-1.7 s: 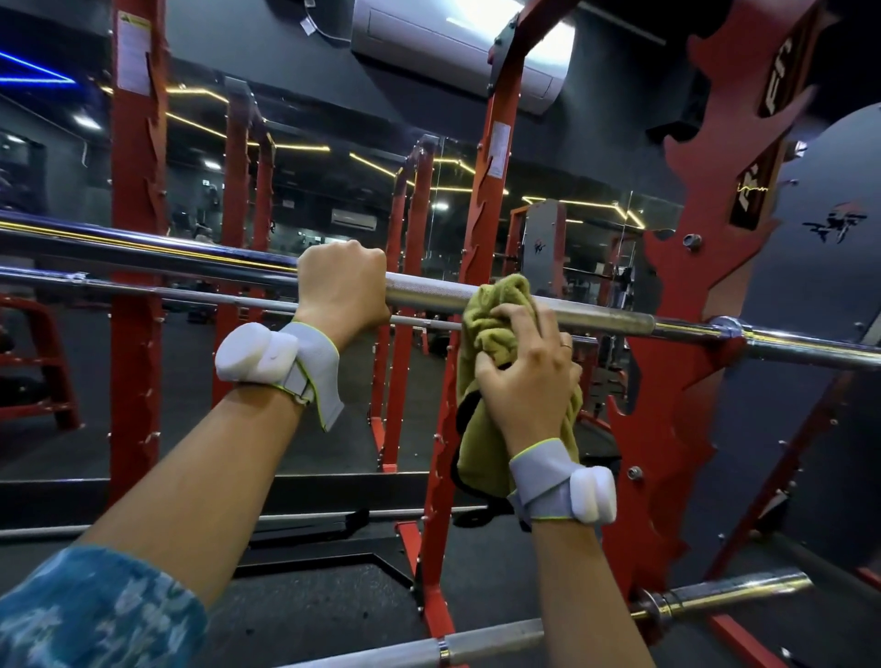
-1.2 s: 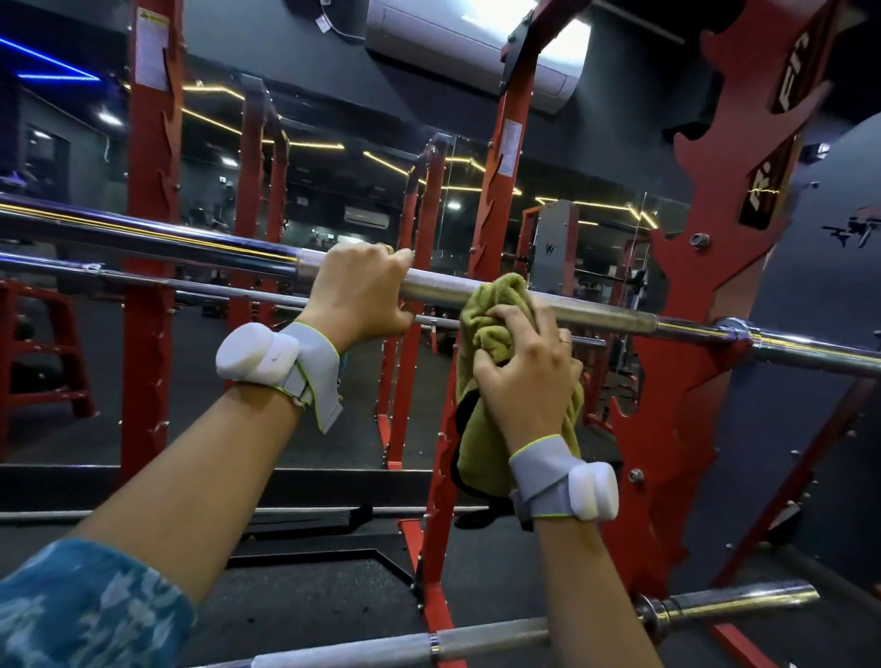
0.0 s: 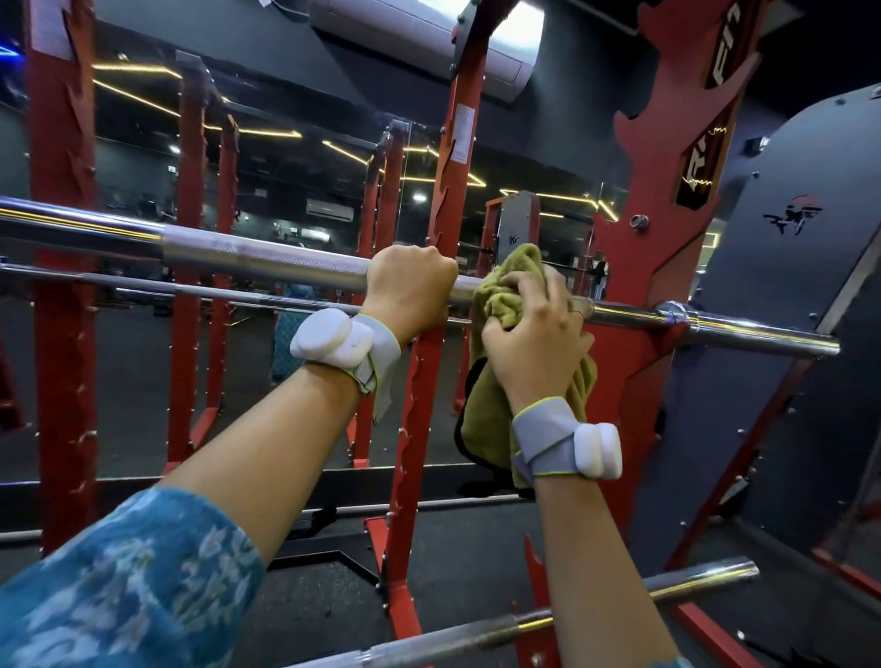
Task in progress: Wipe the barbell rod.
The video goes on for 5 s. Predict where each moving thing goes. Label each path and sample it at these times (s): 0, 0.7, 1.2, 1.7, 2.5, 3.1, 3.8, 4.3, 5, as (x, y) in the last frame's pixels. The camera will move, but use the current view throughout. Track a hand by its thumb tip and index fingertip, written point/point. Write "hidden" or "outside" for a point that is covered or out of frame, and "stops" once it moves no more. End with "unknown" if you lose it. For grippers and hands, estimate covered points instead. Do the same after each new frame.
olive green cloth with black trim: (509, 365) (526, 386) (548, 384) (593, 383) (609, 382) (620, 386) (631, 395) (633, 357) (666, 354)
left hand: (435, 285)/(432, 277) (436, 289)/(433, 278) (476, 303)/(466, 287) (545, 311)/(530, 294) (508, 333)/(517, 325) (559, 301)/(554, 291) (569, 301)/(562, 299) (570, 296)/(567, 297) (571, 311)/(562, 299)
right hand: (496, 319)/(505, 283) (512, 351)/(521, 315) (536, 346)/(542, 312) (582, 343)/(587, 308) (596, 344)/(602, 310) (609, 358)/(613, 321) (647, 337)/(656, 320) (612, 289)/(595, 277) (636, 281)/(623, 289)

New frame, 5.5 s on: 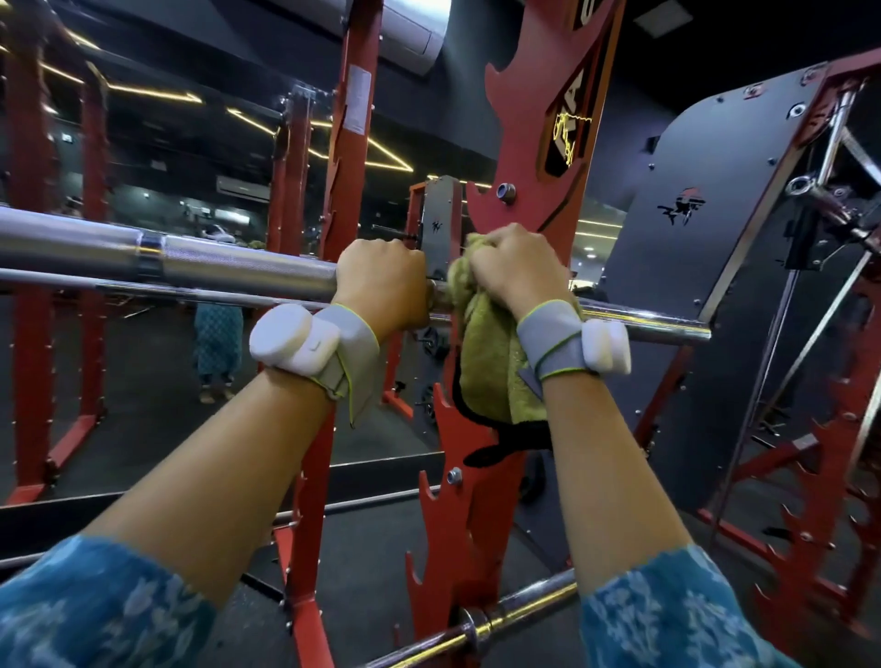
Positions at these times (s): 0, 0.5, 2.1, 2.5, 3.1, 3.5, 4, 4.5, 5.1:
olive green cloth with black trim: (501, 344) (471, 375) hidden hidden (437, 415) (496, 368) (502, 371) (503, 372) (558, 417)
left hand: (421, 288)/(407, 275) (424, 296)/(405, 286) (400, 282)/(405, 272) (399, 290)/(407, 271) (408, 291)/(414, 270) (401, 285)/(409, 270) (398, 282)/(406, 271) (401, 286)/(404, 274) (521, 303)/(525, 287)
right hand: (480, 244)/(474, 244) (471, 320)/(489, 292) unknown

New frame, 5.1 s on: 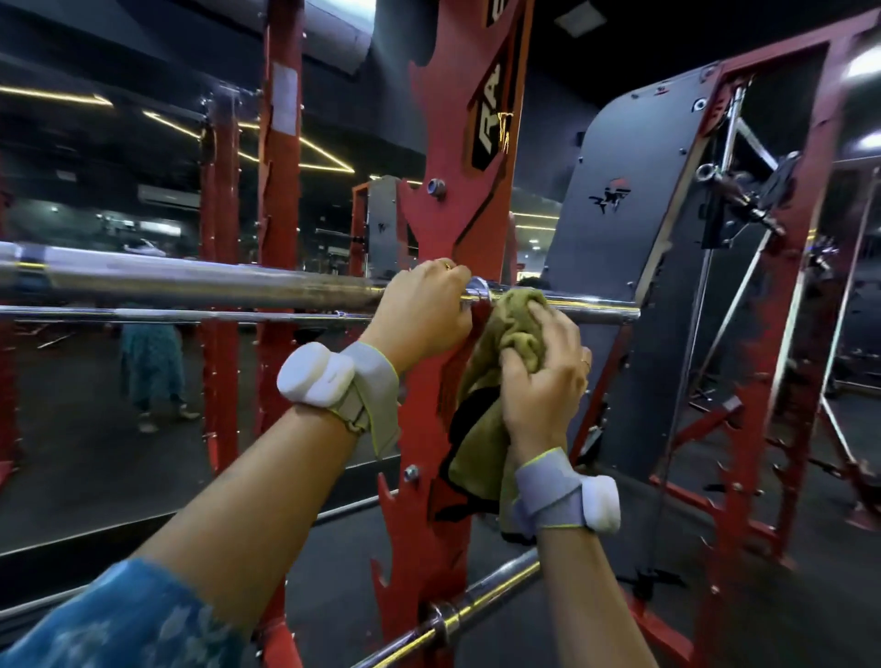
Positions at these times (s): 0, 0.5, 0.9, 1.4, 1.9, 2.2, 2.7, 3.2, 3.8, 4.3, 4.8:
olive green cloth with black trim: (501, 402) (541, 361) (554, 346) (562, 344) (539, 363) (518, 367) (550, 366) (555, 356) (563, 354) (556, 348) (549, 350)
left hand: (458, 295)/(462, 280) (489, 284)/(486, 275) (499, 282)/(476, 287) (497, 287)/(478, 282) (494, 284)/(477, 281) (499, 282)/(478, 277) (497, 283)/(478, 283) (507, 284)/(475, 279) (467, 327)/(483, 297) (457, 324)/(467, 287) (465, 320)/(473, 286)
right hand: (507, 349)/(524, 302) (529, 324)/(536, 282) (537, 284)/(526, 261) (549, 286)/(538, 265) (512, 344)/(543, 298) (480, 360)/(515, 315) (522, 341)/(518, 299) (543, 309)/(531, 273) (550, 293)/(539, 269) (536, 289)/(514, 267) (526, 292)/(507, 268)

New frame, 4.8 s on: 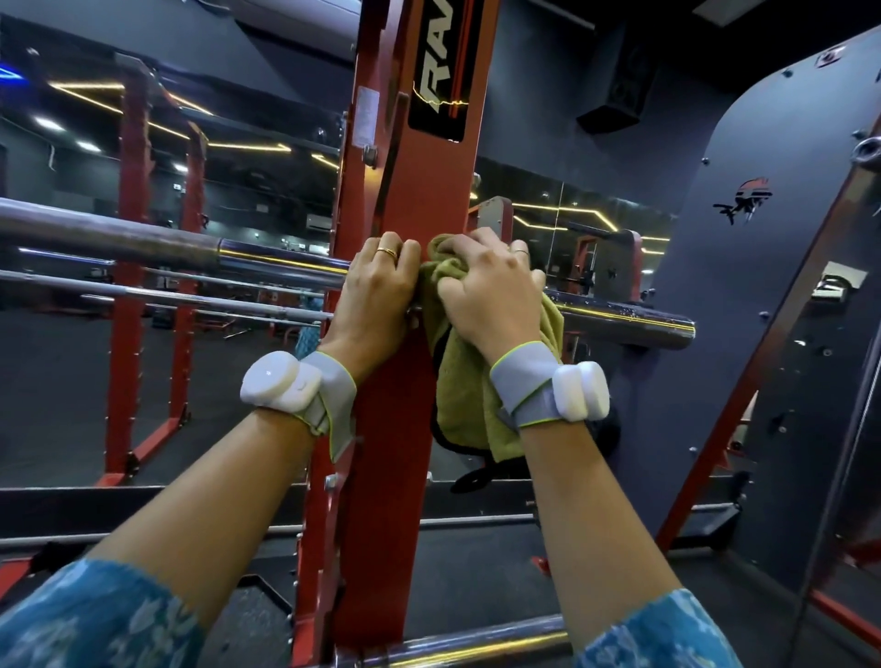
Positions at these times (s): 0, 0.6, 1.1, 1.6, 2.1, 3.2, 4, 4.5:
olive green cloth with black trim: (486, 355) (507, 352) (488, 347) (472, 360) (468, 366) (477, 377) (429, 395) (402, 413)
left hand: (402, 311)/(404, 268) (406, 326)/(404, 266) (401, 319)/(406, 264) (401, 304)/(407, 262) (393, 293)/(409, 265) (412, 314)/(409, 262) (454, 308)/(422, 247) (457, 325)/(425, 246)
right hand: (449, 274)/(437, 245) (486, 266)/(481, 250) (456, 250)/(440, 236) (451, 285)/(451, 246) (424, 323)/(437, 271) (450, 343)/(465, 289) (497, 339)/(455, 327) (459, 333)/(417, 326)

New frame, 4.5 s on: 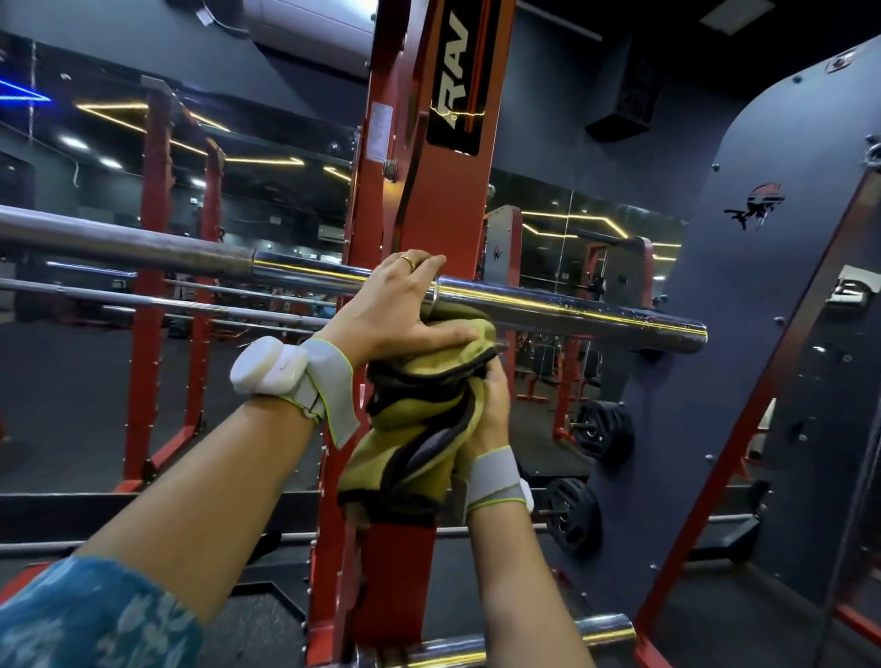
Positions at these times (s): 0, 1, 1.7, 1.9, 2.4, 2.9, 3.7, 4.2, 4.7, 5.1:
olive green cloth with black trim: (421, 416) (564, 378) (603, 399) (594, 384) (610, 388) (602, 394) (619, 411) (654, 402) (658, 401) (651, 413)
left hand: (474, 331)/(442, 257) (484, 303)/(469, 276) (505, 303)/(473, 304) (507, 301)/(476, 304) (509, 300)/(477, 306) (508, 302)/(478, 308) (562, 299)/(532, 305) (591, 290)/(556, 301) (582, 303)/(544, 323) (589, 298)/(544, 319)
right hand: (476, 339)/(434, 332) (522, 352)/(526, 308) (582, 352)/(583, 311) (556, 343)/(555, 303) (563, 344)/(561, 304) (574, 344)/(571, 303) (616, 346)/(618, 308) (639, 348)/(643, 302) (645, 350)/(648, 304) (654, 364)/(669, 323)

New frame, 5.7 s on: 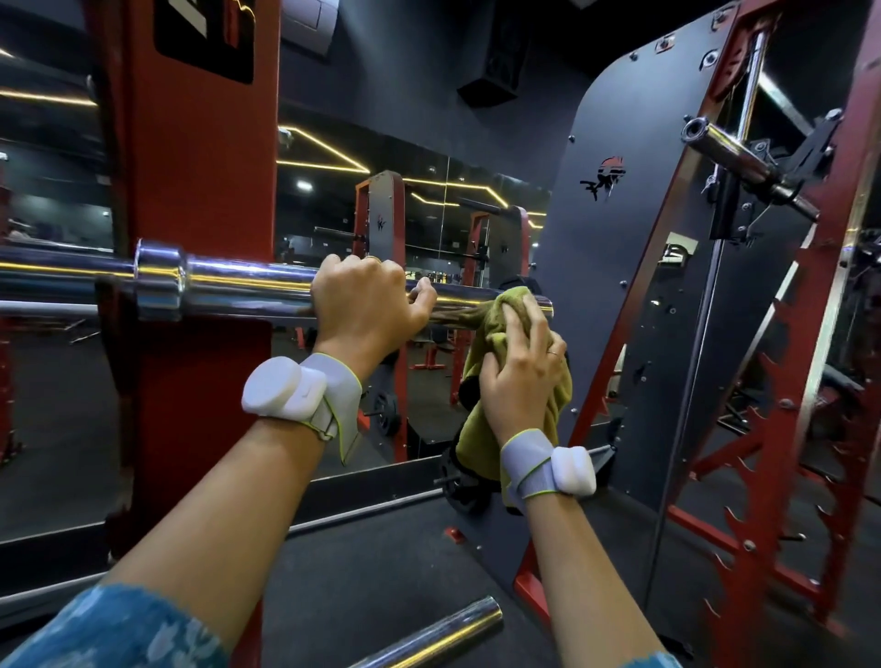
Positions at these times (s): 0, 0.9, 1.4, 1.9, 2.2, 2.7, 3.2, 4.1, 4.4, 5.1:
olive green cloth with black trim: (509, 393) (529, 374) (515, 373) (507, 351) (482, 337) (480, 336) (472, 338) (501, 336) (426, 342) (382, 331)
left hand: (422, 276)/(376, 301) (422, 275)/(376, 302) (424, 277)/(375, 299) (422, 278)/(377, 301) (423, 276)/(376, 299) (425, 276)/(376, 296) (420, 276)/(372, 301) (431, 278)/(372, 284) (413, 229)/(396, 217) (471, 278)/(409, 246)
right hand: (493, 352)/(501, 312) (521, 305)/(517, 274) (490, 308)/(490, 271) (523, 291)/(540, 264) (446, 274)/(456, 250) (443, 257)/(452, 254) (437, 256)/(442, 250) (487, 260)/(480, 256) (423, 219)/(402, 213) (476, 260)/(464, 293)

